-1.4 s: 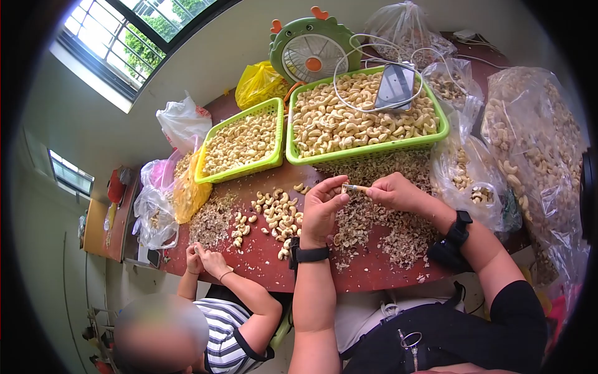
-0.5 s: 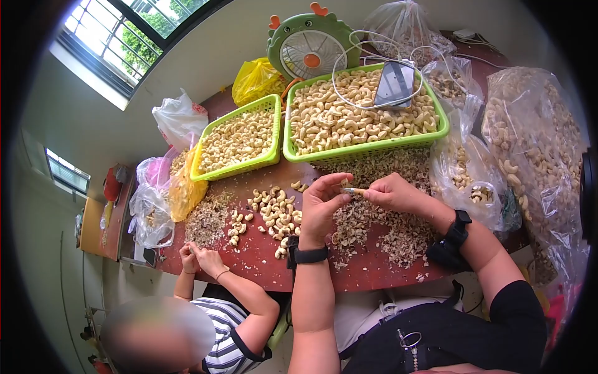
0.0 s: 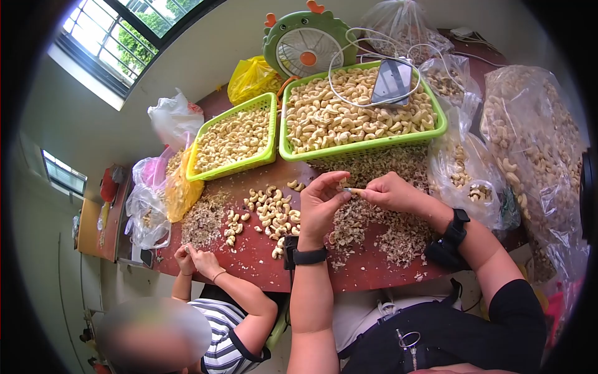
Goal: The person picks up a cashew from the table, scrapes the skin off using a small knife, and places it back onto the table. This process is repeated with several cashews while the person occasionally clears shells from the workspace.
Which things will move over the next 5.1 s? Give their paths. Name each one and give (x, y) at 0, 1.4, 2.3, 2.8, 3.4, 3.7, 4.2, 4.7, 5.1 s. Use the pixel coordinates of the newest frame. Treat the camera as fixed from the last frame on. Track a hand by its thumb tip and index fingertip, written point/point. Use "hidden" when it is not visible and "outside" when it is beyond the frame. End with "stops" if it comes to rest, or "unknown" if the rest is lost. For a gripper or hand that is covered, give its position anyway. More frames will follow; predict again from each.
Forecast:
left hand: (350, 195)/(345, 174) (349, 197)/(349, 185) (346, 198)/(345, 180) (345, 196)/(346, 184) (347, 199)/(349, 187) (345, 202)/(347, 188) (346, 201)/(347, 190) (337, 189)/(333, 186) (340, 190)/(332, 186)

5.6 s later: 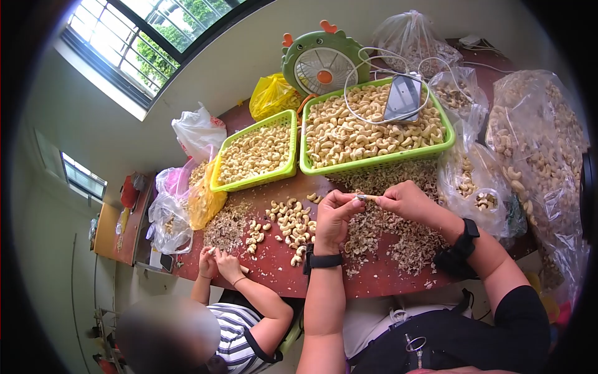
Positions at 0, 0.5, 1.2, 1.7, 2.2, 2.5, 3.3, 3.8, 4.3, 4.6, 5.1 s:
small knife with wooden handle: (368, 197) (369, 199) (371, 204) (379, 186) (371, 196) (369, 198) (369, 196) (369, 190) stops
left hand: (356, 203)/(349, 200) (357, 203)/(349, 200) (359, 207)/(351, 205) (359, 207)/(351, 206) (359, 200)/(358, 192) (358, 199)/(355, 190) (353, 200)/(355, 193) (349, 191)/(354, 186) (354, 194)/(357, 186) stops
right hand: (377, 201)/(388, 208) (378, 203)/(388, 209) (379, 206)/(392, 212) (386, 189)/(400, 202) (379, 201)/(389, 211) (378, 202)/(387, 211) (376, 200)/(385, 210) (376, 194)/(386, 209) stops

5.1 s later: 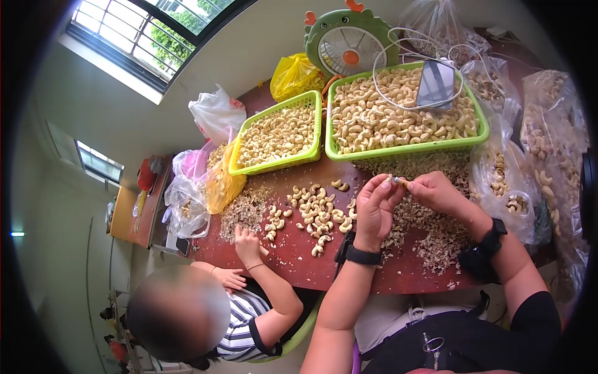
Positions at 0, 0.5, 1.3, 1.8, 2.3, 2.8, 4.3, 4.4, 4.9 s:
small knife with wooden handle: (402, 181) (402, 186) (404, 182) (407, 178) (407, 177) hidden (422, 162) (422, 162) (417, 166)
cashew nut: (391, 179) (390, 185) (386, 196) hidden hidden hidden (344, 212) (340, 218) (344, 204)
left hand: (386, 184)/(388, 177) (384, 189)/(387, 182) (382, 199)/(379, 193) (380, 198)/(375, 192) (377, 193)/(373, 187) (359, 176)/(361, 175) (343, 217)/(342, 207) (335, 221)/(333, 212) (341, 213)/(336, 204)
right hand: (408, 184)/(421, 202) (408, 188)/(422, 206) (411, 182)/(423, 197) (413, 178)/(426, 192) (416, 176)/(426, 188) (401, 214)/(382, 198) (431, 162)/(438, 182) (430, 164)/(436, 184) (425, 168)/(432, 187)

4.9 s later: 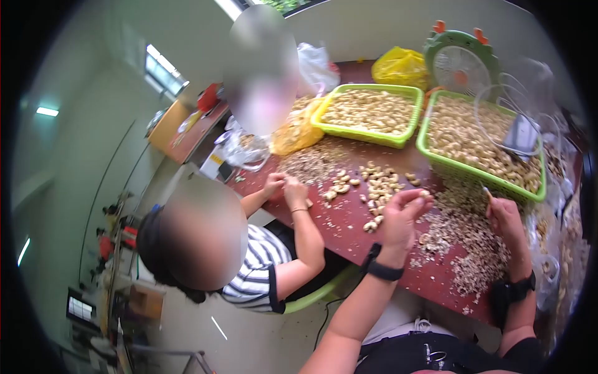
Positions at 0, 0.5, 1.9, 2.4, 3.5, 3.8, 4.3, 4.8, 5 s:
small knife with wooden handle: (488, 193) (487, 193) (473, 205) (470, 205) (472, 203) (470, 205) (464, 215) (456, 222) (454, 227)
cashew nut: (425, 194) (435, 171) (443, 180) (441, 173) (395, 110) hidden hidden hidden hidden
left hand: (420, 200)/(418, 191) (436, 174)/(436, 166) (445, 182)/(444, 173) (447, 180)/(438, 166) (405, 126)/(387, 112) (466, 183)/(468, 139) outside outside/(351, 367) outside
right hand: (493, 198)/(491, 216) (492, 196)/(491, 214) (479, 209)/(481, 225) (477, 212)/(477, 225) (479, 214)/(478, 224) (477, 214)/(479, 226) (471, 226)/(473, 239) (464, 229)/(468, 239) (462, 231)/(467, 241)

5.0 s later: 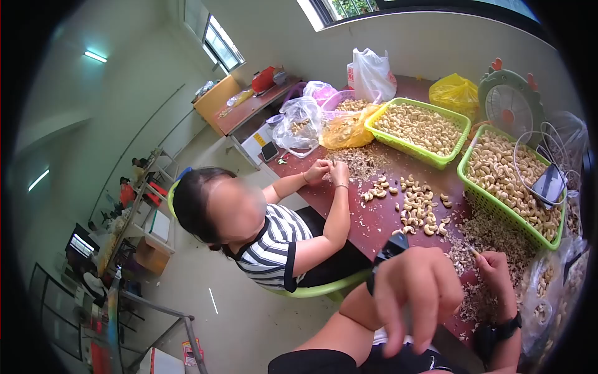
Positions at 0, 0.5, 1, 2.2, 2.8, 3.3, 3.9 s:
small knife with wooden handle: (473, 252) hidden hidden hidden (468, 260) (473, 255) (481, 242)
left hand: (388, 355)/(417, 349) (430, 333)/(456, 321) (406, 312)/(461, 319) (441, 366)/(488, 361) (361, 268)/(398, 223) (446, 197)/(444, 195) (459, 204)/(459, 199)
right hand: (479, 257)/(481, 268) (473, 264)/(474, 273) (473, 265)/(472, 272) (472, 267)/(476, 277) (474, 266)/(476, 275) (479, 262)/(479, 269) (485, 252)/(485, 262)

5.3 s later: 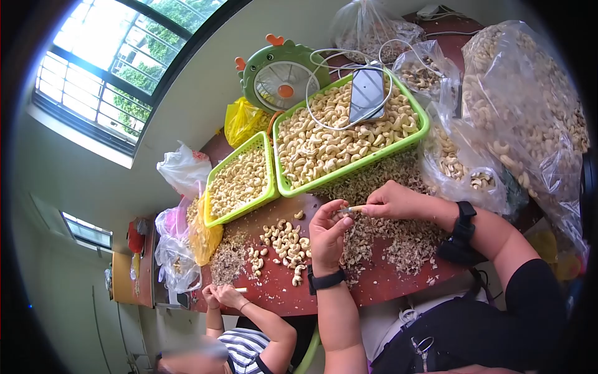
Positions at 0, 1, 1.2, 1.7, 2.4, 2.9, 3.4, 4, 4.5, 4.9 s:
cashew nut: (343, 210) (336, 207) (335, 207) (331, 209) (334, 202) (340, 200) (341, 203) (340, 206) (341, 199) (340, 199)
left hand: (348, 219)/(340, 201) (337, 221)/(324, 202) (336, 221)/(322, 201) (330, 224)/(317, 203) (336, 214)/(324, 201) (341, 211)/(329, 198) (337, 213)/(330, 197) (341, 218)/(326, 198) (345, 209)/(331, 198) (344, 211)/(329, 198)
right hand: (365, 213)/(370, 211) (362, 208)/(372, 220) (359, 213)/(370, 226) (356, 217)/(369, 233) (357, 209)/(367, 222) (358, 204)/(373, 219) (358, 208)/(374, 222) (360, 213)/(376, 226) (361, 201)/(376, 214) (360, 203)/(376, 215)

